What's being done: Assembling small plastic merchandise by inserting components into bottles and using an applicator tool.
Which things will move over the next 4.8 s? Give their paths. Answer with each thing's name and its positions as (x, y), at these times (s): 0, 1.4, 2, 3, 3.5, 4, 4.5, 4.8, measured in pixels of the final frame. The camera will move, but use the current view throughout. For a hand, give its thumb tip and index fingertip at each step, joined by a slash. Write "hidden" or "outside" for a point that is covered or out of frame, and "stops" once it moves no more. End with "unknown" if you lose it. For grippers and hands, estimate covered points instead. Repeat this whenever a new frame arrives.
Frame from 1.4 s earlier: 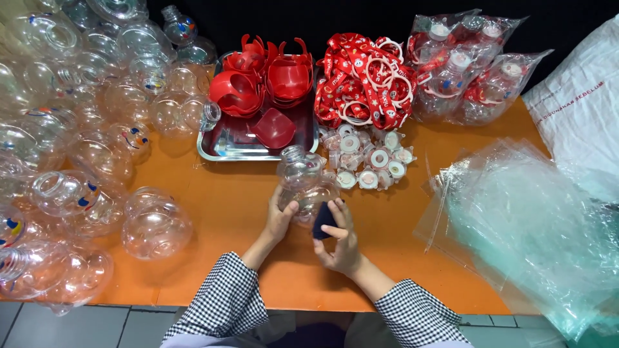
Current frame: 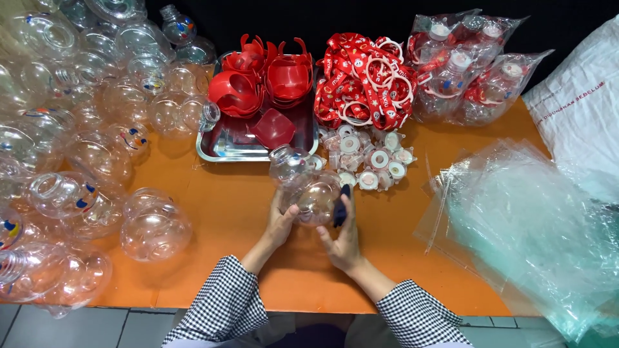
clear snowman-shaped plastic bottle: (308, 188) (309, 202) (313, 212) (305, 200) (306, 196) (315, 201) (310, 197) (310, 193)
dark blue wiping cloth: (341, 206) (319, 231) (338, 216) (326, 216) (312, 226) (342, 208) (336, 205) (331, 210)
left hand: (297, 205)/(292, 173) (310, 209)/(317, 198) (318, 226)/(318, 195) (313, 211)/(312, 202) (316, 206)/(313, 194) (307, 220)/(306, 178) (304, 213)/(300, 175) (305, 208)/(300, 175)
right hand: (318, 226)/(344, 194) (310, 255)/(306, 232) (336, 224)/(332, 202) (322, 231)/(318, 212) (309, 239)/(297, 231) (344, 215)/(341, 194) (340, 220)/(333, 199) (331, 230)/(325, 209)

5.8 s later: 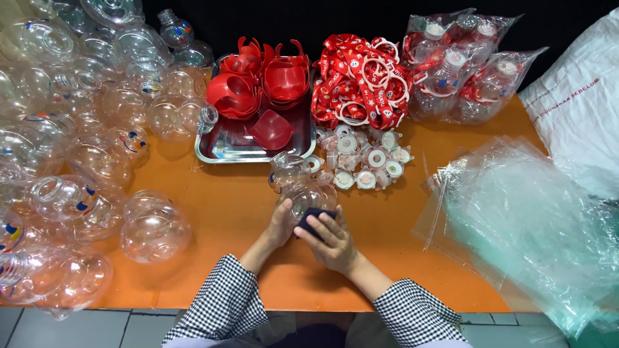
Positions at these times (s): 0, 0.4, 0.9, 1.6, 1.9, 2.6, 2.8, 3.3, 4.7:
dark blue wiping cloth: (315, 222) (325, 217) (342, 195) (326, 204) (334, 205) (341, 190) (329, 199) (338, 187) (308, 214)
left hand: (291, 196)/(308, 182) (298, 198)/(306, 182) (302, 207)/(301, 182) (285, 188)/(308, 182) (291, 193)/(315, 185) (286, 190)/(316, 183) (273, 188)/(306, 177) (278, 187)/(315, 182) (266, 181)/(302, 179)
right hand: (309, 240)/(297, 232) (316, 237)/(310, 223) (342, 220)/(350, 188) (327, 219)/(326, 194) (325, 223)/(332, 195) (346, 202)/(338, 183) (324, 218)/(332, 192) (336, 206)/(341, 179) (300, 244)/(295, 222)

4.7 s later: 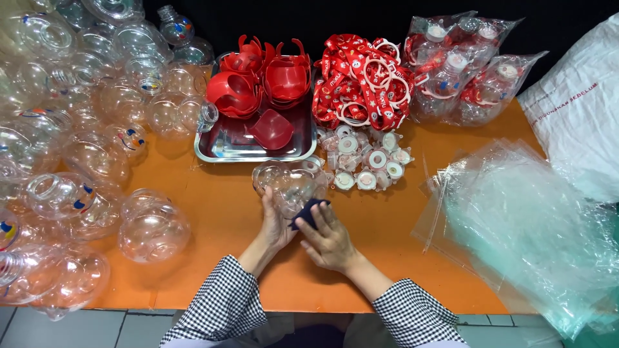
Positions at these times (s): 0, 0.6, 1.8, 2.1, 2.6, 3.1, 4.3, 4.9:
clear snowman-shaped plastic bottle: (290, 188) (303, 187) (330, 209) (327, 209) (325, 208) (326, 209) (316, 205) (322, 215)
dark blue wiping cloth: (309, 214) (322, 215) (361, 187) (339, 198) (337, 200) (350, 190) (326, 215) (330, 208)
left hand: (267, 181)/(303, 179) (299, 202)/(296, 179) (323, 224)/(322, 191) (323, 223)/(320, 192) (321, 221)/(318, 191) (320, 225)/(317, 192) (315, 227)/(318, 202) (322, 232)/(315, 189)
right hand: (301, 244)/(296, 222) (318, 243)/(309, 223) (370, 197)/(367, 183) (334, 216)/(330, 204) (331, 221)/(320, 213) (347, 210)/(345, 188) (320, 234)/(316, 219) (329, 234)/(322, 216)

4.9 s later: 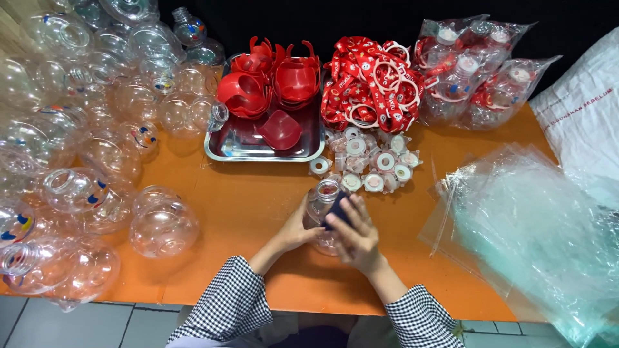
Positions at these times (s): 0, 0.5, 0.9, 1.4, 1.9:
dark blue wiping cloth: (337, 210) (348, 202) (327, 213) (345, 200) (336, 206)
left hand: (328, 233)/(322, 191) (322, 236)/(328, 212) (315, 222)/(319, 185) (324, 228)/(314, 185) (317, 224)/(308, 180)
right hand: (335, 235)/(328, 218) (357, 212)/(348, 187) (325, 237)/(315, 223) (345, 217)/(349, 192) (335, 225)/(333, 213)

